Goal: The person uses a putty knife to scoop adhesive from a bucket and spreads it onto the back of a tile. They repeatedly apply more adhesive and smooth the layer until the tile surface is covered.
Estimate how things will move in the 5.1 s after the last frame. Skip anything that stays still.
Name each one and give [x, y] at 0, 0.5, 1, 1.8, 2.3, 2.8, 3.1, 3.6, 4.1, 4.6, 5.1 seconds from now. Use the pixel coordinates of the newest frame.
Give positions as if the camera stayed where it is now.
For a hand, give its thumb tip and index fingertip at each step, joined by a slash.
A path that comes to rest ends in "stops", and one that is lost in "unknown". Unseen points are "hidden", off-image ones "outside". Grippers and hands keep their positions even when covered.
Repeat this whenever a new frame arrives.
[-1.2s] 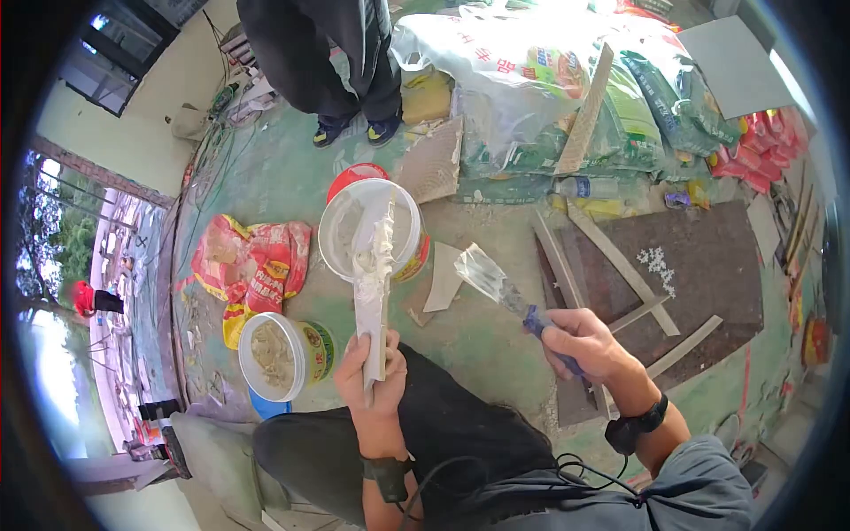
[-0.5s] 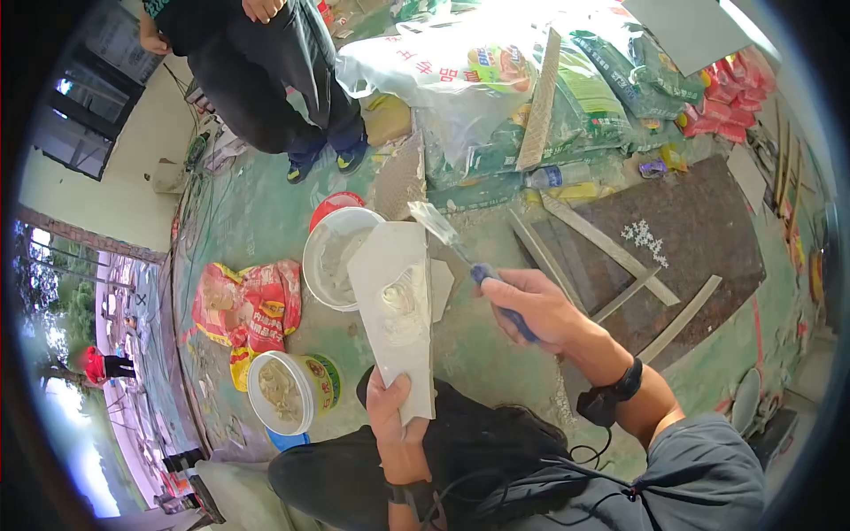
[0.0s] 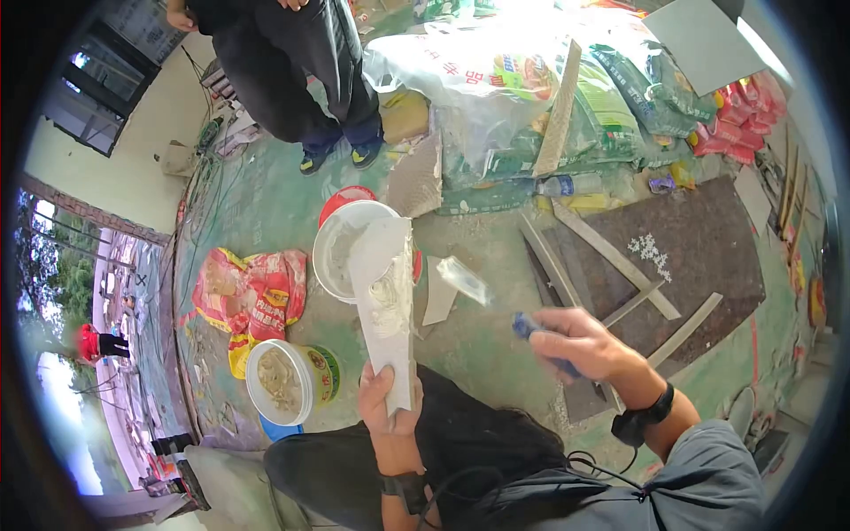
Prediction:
white angular tile piece with adhesive: [386, 305] [409, 308] [377, 299] [400, 299] [422, 306] [428, 306] [430, 306] [423, 310] [404, 311] [369, 266] [435, 205]
putty knife with blue handle: [505, 313] [486, 311] [499, 358] [505, 303] [495, 330] [483, 301] [480, 317] [494, 306] [477, 335] [439, 246] [492, 203]
left hand: [386, 368]/[392, 344] [406, 370]/[411, 344] [418, 359]/[389, 331] [431, 378]/[409, 346] [442, 374]/[427, 341] [440, 370]/[428, 339] [444, 366]/[433, 336] [433, 371]/[423, 340] [427, 368]/[417, 334] [382, 318]/[378, 283] [442, 241]/[438, 221]
right hand: [531, 339]/[535, 354] [512, 331]/[488, 352] [528, 388]/[532, 369] [533, 328]/[531, 309] [560, 347]/[520, 320] [532, 332]/[509, 299] [530, 342]/[509, 307] [531, 337]/[515, 302] [514, 354]/[500, 316] [483, 283]/[470, 236] [536, 236]/[530, 199]

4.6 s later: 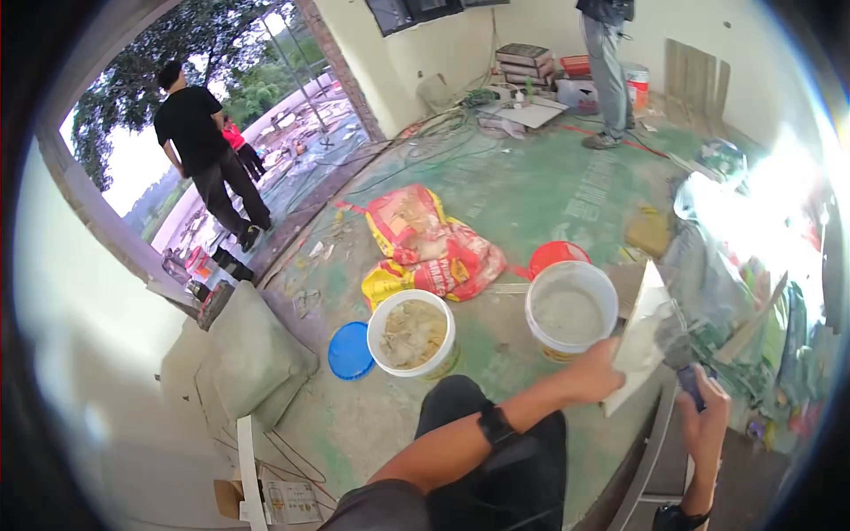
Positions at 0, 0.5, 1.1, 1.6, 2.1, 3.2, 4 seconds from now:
white angular tile piece with adhesive: [639, 339] [667, 329] [656, 332] [645, 336] [651, 373] hidden outside
putty knife with blue handle: [683, 362] [695, 357] [674, 355] [641, 352] [691, 398] hidden outside
left hand: [619, 377]/[629, 352] [653, 355]/[657, 339] [640, 344]/[636, 343] [619, 384]/[636, 369] [621, 392]/[642, 378] outside outside
right hand: [687, 403]/[701, 370] [704, 399]/[717, 373] [535, 274]/[530, 259] [632, 385]/[653, 357] [673, 450]/[699, 428] unknown

